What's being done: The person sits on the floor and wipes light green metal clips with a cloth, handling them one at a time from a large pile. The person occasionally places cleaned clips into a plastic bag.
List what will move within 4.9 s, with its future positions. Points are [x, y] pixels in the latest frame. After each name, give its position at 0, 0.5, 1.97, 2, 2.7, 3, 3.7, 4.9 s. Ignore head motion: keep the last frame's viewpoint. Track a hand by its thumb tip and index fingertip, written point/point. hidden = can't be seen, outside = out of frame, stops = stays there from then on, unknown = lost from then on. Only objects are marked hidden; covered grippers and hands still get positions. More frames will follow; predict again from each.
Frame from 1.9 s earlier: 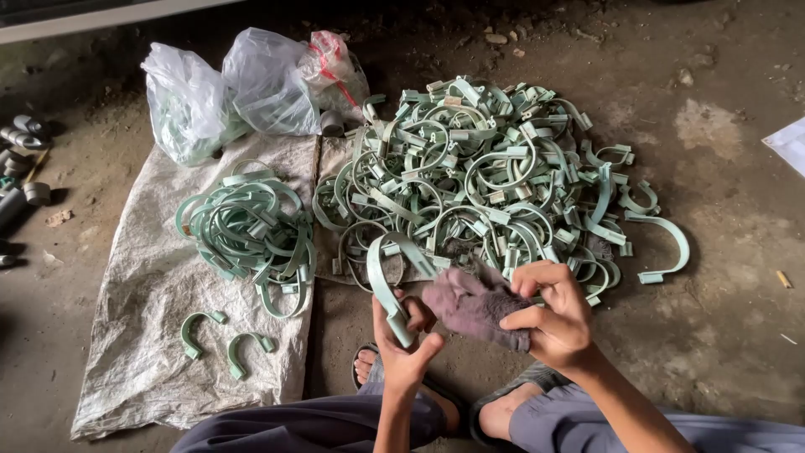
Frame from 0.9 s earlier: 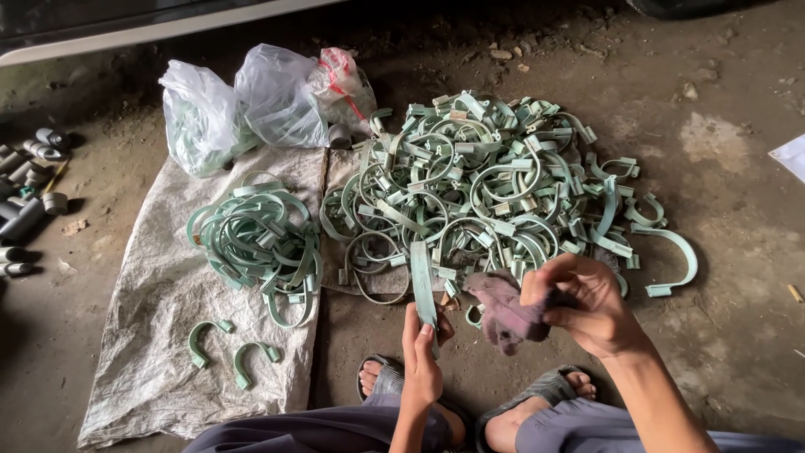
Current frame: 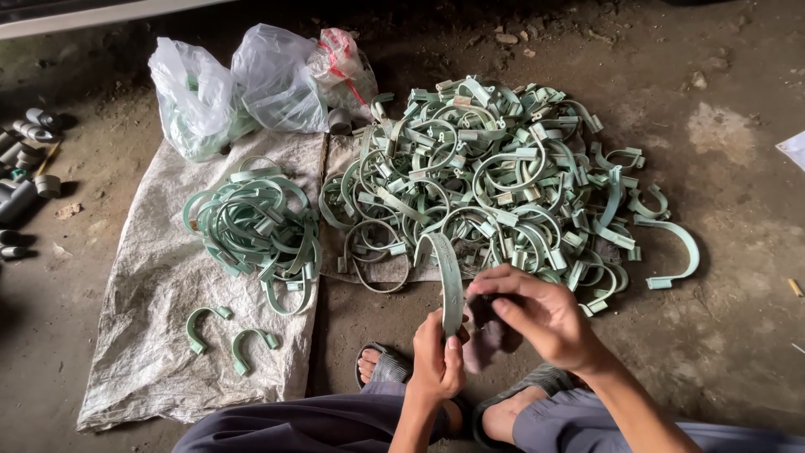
purple cloth: [488, 330] [487, 322] [486, 324] [489, 323] [496, 325] [500, 310] [523, 316] [518, 328]
light green curved clip: [450, 277] [451, 280] [464, 274] [465, 274] [474, 275] [475, 279] [474, 285] [476, 276]
left hand: [453, 340]/[458, 318] [458, 333]/[463, 326] [457, 316]/[455, 329] [459, 317]/[456, 330] [466, 325]/[464, 337] [469, 320]/[469, 342] [470, 331]/[467, 347] [465, 325]/[473, 327]
right hand: [496, 312]/[476, 298] [474, 318]/[462, 313] [471, 285]/[467, 273] [472, 285]/[469, 272] [486, 273]/[479, 265] [488, 286]/[482, 275] [475, 316]/[477, 310] [478, 311]/[480, 311]

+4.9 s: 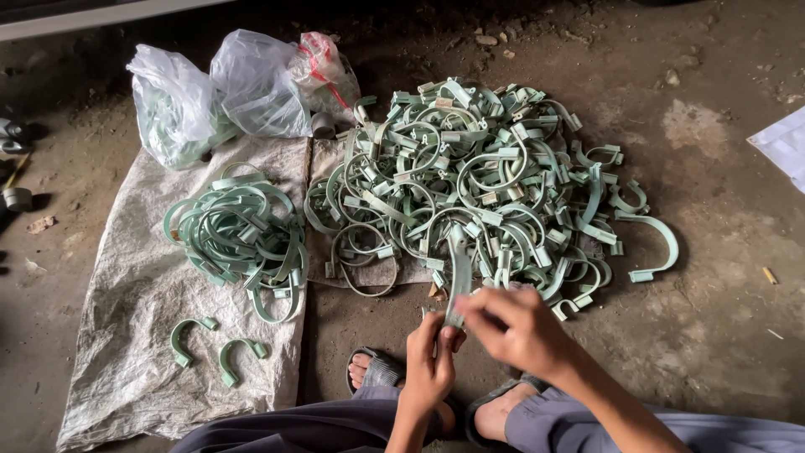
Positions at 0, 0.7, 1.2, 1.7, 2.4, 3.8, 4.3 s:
purple cloth: [501, 330] [509, 319] [499, 321] [536, 296] [523, 300] [500, 324] [501, 308]
light green curved clip: [459, 279] [474, 312] [441, 325] [435, 337] [440, 312] [471, 305] [462, 301]
left hand: [449, 329]/[457, 330] [448, 329]/[462, 333] [459, 322]/[460, 314] [465, 320]/[469, 325] [437, 317]/[442, 336] [470, 326]/[470, 340] [459, 323]/[460, 343]
right hand: [461, 314]/[463, 314] [492, 284]/[491, 277] [482, 280]/[486, 270] [491, 269]/[488, 258] [505, 277]/[508, 257] [499, 268]/[506, 279] [507, 264]/[513, 281]

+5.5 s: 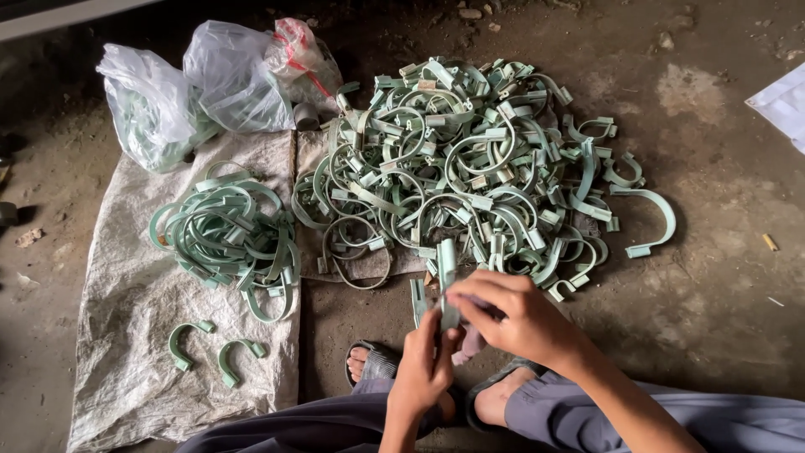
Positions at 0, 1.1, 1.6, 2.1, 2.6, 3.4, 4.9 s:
purple cloth: [474, 330] [529, 323] [511, 299] [483, 315] [477, 315] [476, 309] [503, 318]
light green curved clip: [448, 296] [421, 313] [436, 315] [442, 304] [436, 298] [443, 280] [447, 291]
left hand: [456, 331]/[457, 316] [411, 331]/[430, 331] [429, 338]/[444, 341] [440, 336]/[445, 340] [454, 336]/[458, 308] [435, 334]/[452, 314] [456, 317]/[464, 317]
right hand: [452, 306]/[447, 294] [540, 282]/[568, 273] [480, 288]/[485, 265] [461, 290]/[459, 281] [449, 295]/[444, 285] [447, 289]/[447, 273] [465, 278]/[463, 248]

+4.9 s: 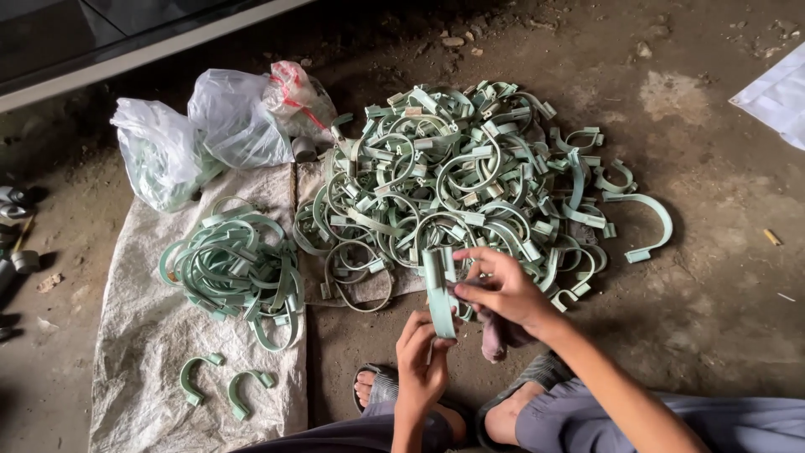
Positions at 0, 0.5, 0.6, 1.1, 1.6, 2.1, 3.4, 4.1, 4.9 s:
purple cloth: [498, 330] [491, 301] [500, 289] [516, 296] [461, 332] [457, 332] [497, 305] [496, 296] [479, 308]
light green curved clip: [440, 306] [467, 288] [470, 291] [472, 291] [448, 271] [438, 266] [465, 288] [466, 292] [452, 308]
left hand: [448, 331]/[456, 330] [442, 324]/[441, 304] [428, 322]/[452, 312] [462, 334]/[473, 355] [436, 327]/[446, 332] [422, 326]/[433, 330] [456, 333]/[461, 351] [476, 336]/[456, 362] [461, 343]/[459, 364]
right hand: [458, 292]/[454, 263] [481, 265]/[478, 261] [492, 252]/[492, 250] [519, 242]/[511, 231] [435, 304]/[429, 298] [427, 310]/[416, 300] [473, 261]/[468, 256] [467, 261]/[474, 270] [445, 288]/[466, 281]

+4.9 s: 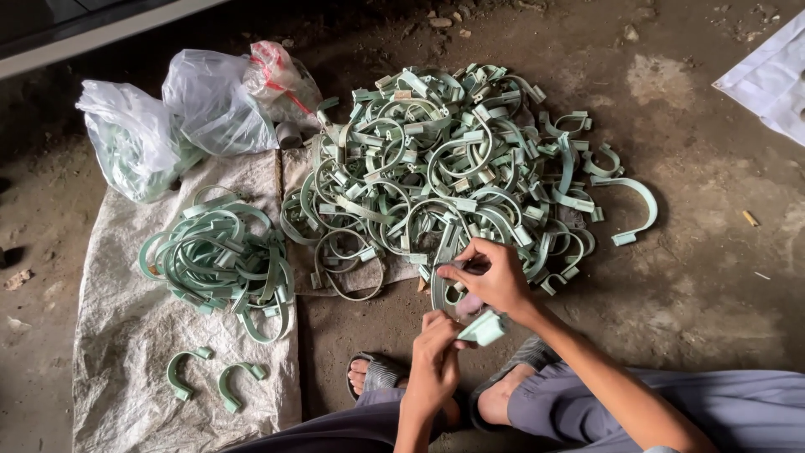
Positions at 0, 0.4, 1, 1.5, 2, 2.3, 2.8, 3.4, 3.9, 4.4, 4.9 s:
purple cloth: [474, 296] [518, 257] [463, 264] [463, 226] [460, 226] [498, 238] [587, 179] [657, 251] [651, 188] [639, 207] [640, 234]
light green curved clip: [443, 296] [449, 282] [166, 209] [182, 220] [194, 227] [162, 223] [153, 225] stops
left hand: [459, 332]/[456, 353] [429, 320]/[442, 333] [124, 251]/[114, 227] [15, 151]/[37, 148] [138, 200]/[117, 182] [147, 239]/[145, 262] [286, 406]/[274, 381] [308, 235]/[339, 187] [437, 206]/[426, 198] [434, 185]/[423, 188] [416, 144]/[398, 135]
right hand: [440, 277]/[461, 269] [530, 186]/[553, 196] [460, 208]/[476, 206] [466, 177]/[481, 175] [466, 170]/[483, 168] [521, 180]/[524, 154] outside [620, 92]/[603, 77] [658, 138]/[645, 125] [641, 163]/[632, 154] [612, 198]/[605, 169]

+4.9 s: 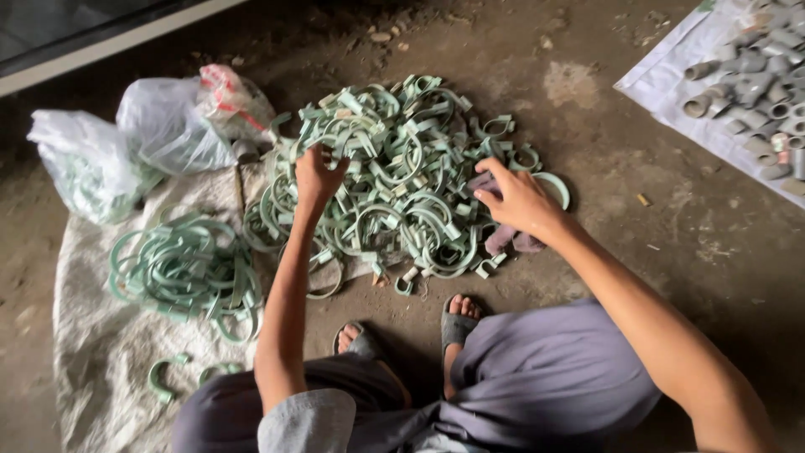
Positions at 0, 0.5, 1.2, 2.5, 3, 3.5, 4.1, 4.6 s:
purple cloth: [506, 224] [442, 257] [414, 432] [367, 344] [361, 331] [365, 321] [358, 323] [347, 301]
light green curved clip: [337, 148] [349, 269] [227, 441] [313, 293] [320, 277] [314, 273] [327, 273] [327, 277]
left hand: [346, 160]/[332, 152] [363, 306]/[354, 288] outside/[243, 445] [334, 317]/[330, 295] [336, 305]/[343, 304] [326, 300]/[336, 296] [328, 306]/[336, 303] [317, 306]/[335, 312]
right hand: [484, 199]/[479, 176] [390, 233]/[384, 180] [317, 403]/[288, 331] [328, 317]/[327, 302] [334, 304]/[334, 304] [359, 286]/[347, 284] [339, 305]/[332, 307] [347, 296]/[346, 271]

